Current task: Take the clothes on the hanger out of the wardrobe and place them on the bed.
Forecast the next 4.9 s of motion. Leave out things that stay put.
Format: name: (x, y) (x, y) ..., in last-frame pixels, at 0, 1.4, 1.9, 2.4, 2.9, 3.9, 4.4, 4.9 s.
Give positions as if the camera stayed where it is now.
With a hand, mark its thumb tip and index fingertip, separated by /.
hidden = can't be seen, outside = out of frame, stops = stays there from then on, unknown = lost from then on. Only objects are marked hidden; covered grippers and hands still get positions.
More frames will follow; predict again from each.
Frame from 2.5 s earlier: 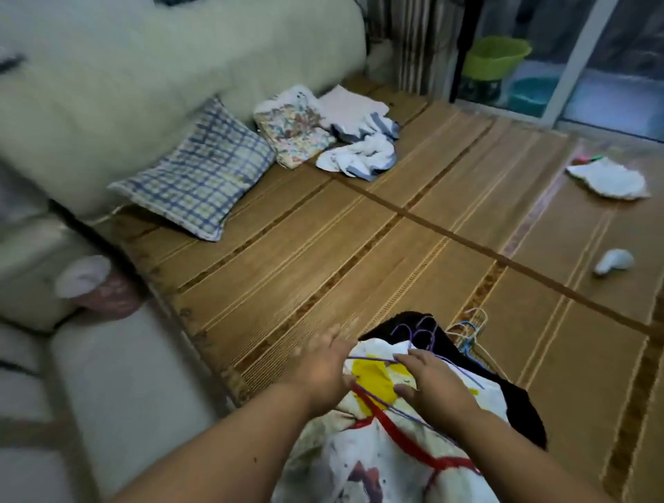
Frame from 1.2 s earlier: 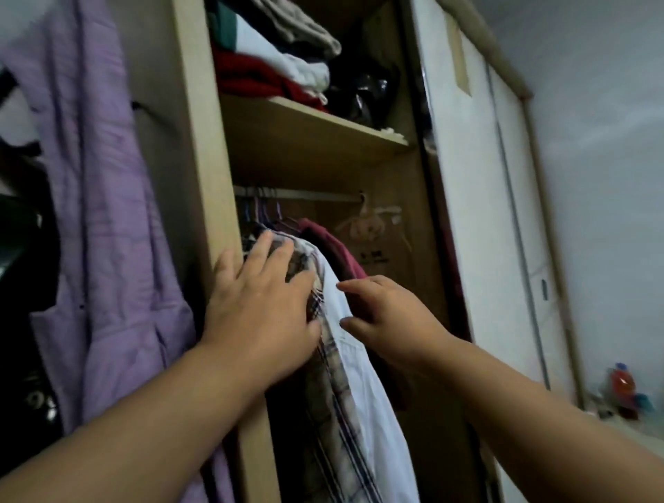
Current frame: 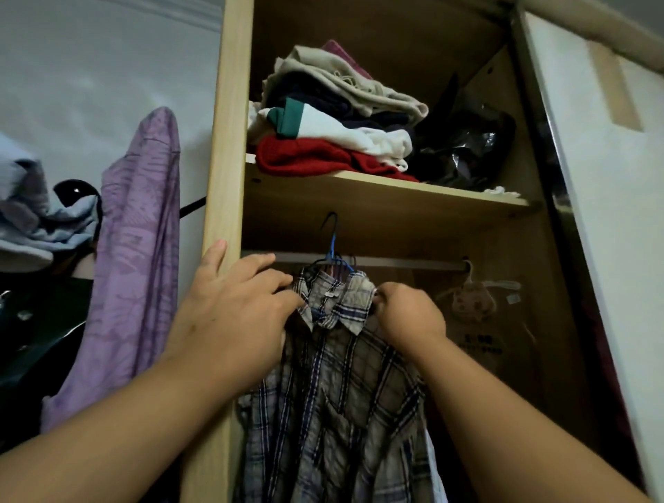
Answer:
white tank top on pink hanger: hidden hidden hidden hidden hidden outside outside (310, 453)

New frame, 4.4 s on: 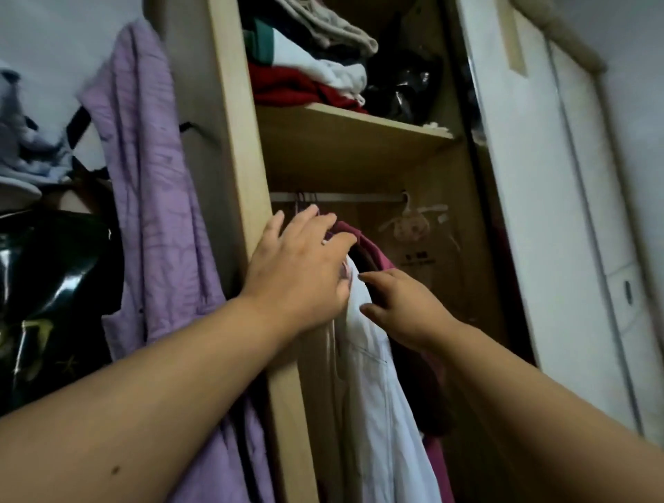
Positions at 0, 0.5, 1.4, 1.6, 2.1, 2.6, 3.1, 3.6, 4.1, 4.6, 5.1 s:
white tank top on pink hanger: (327, 404) (333, 332) (358, 307) (390, 325) (625, 500) outside hidden hidden hidden hidden hidden
left hand: (355, 268)/(358, 222) (348, 239)/(344, 228) (331, 248)/(324, 247) (342, 248)/(334, 247) (458, 312)/(454, 290) outside unknown
right hand: (359, 303)/(356, 269) (334, 249)/(330, 250) (361, 210)/(362, 220) (414, 221)/(414, 230) outside unknown

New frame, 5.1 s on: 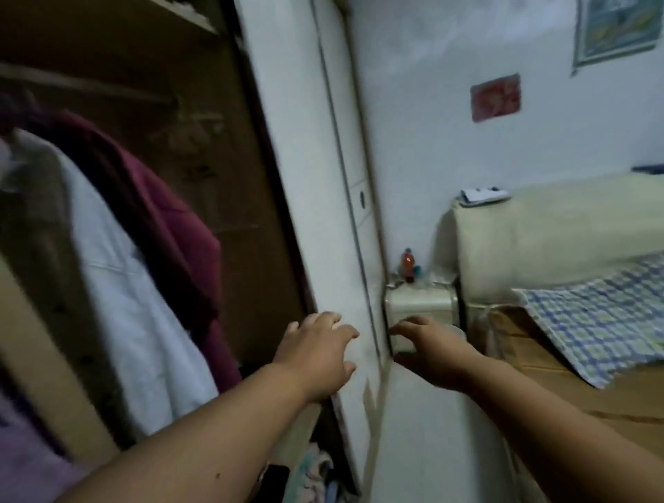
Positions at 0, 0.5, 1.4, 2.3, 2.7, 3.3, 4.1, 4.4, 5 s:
white buttoned jacket on purple hanger: (119, 301) (119, 301) (83, 246) (191, 249) (319, 303) (462, 501) outside outside outside
left hand: (357, 356)/(360, 321) (93, 193)/(76, 152) outside (83, 161)/(52, 139) (227, 249)/(222, 249) (416, 359)/(405, 368) outside outside outside
right hand: (387, 351)/(381, 322) (144, 217)/(135, 189) (46, 139)/(35, 136) (215, 149)/(202, 143) (350, 218)/(345, 213) (592, 493)/outside unknown

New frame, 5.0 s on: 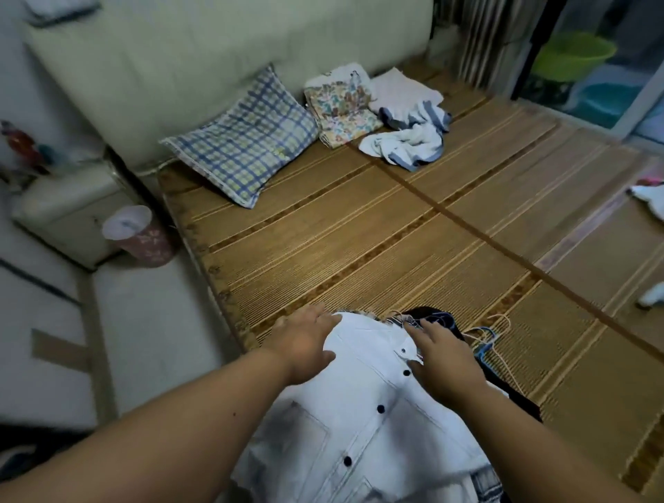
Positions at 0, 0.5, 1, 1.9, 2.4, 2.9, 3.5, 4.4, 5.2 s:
dark brown shorts on purple hanger: hidden hidden hidden hidden hidden hidden hidden outside (348, 495)
left hand: (335, 346)/(340, 306) (102, 354)/(98, 279) unknown
right hand: (406, 356)/(408, 316) (150, 327)/(120, 277) unknown

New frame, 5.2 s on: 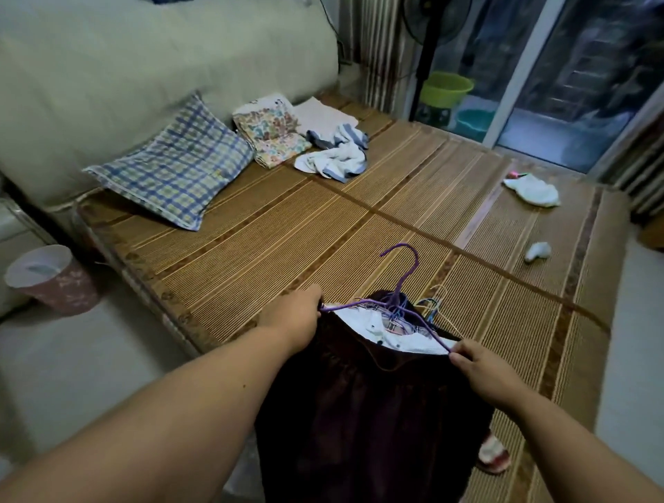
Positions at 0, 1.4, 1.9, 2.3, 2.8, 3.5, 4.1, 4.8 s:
dark brown shorts on purple hanger: (368, 425) (307, 341) stops
left hand: (316, 302)/(319, 302) (78, 300)/(70, 246) unknown
right hand: (448, 352)/(446, 360) (143, 273)/(111, 244) unknown

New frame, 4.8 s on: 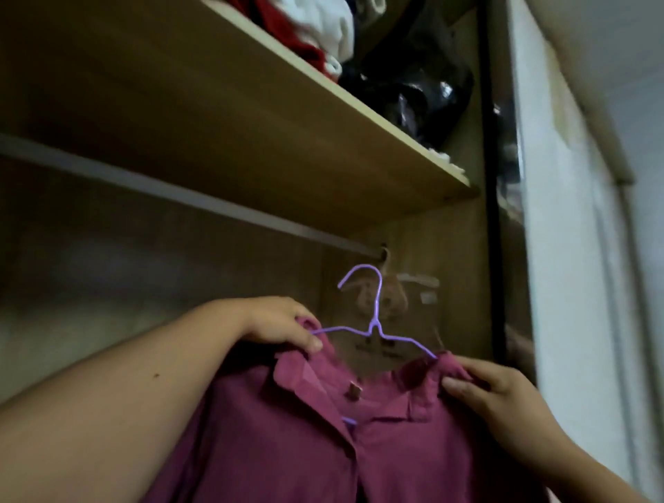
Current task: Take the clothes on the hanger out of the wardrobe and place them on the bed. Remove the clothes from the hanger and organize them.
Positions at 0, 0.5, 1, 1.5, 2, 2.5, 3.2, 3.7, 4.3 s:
magenta shirt on purple hanger: (348, 446) outside hidden hidden hidden hidden hidden hidden hidden
left hand: (319, 348)/(319, 331) outside unknown
right hand: (441, 390)/(424, 380) outside unknown

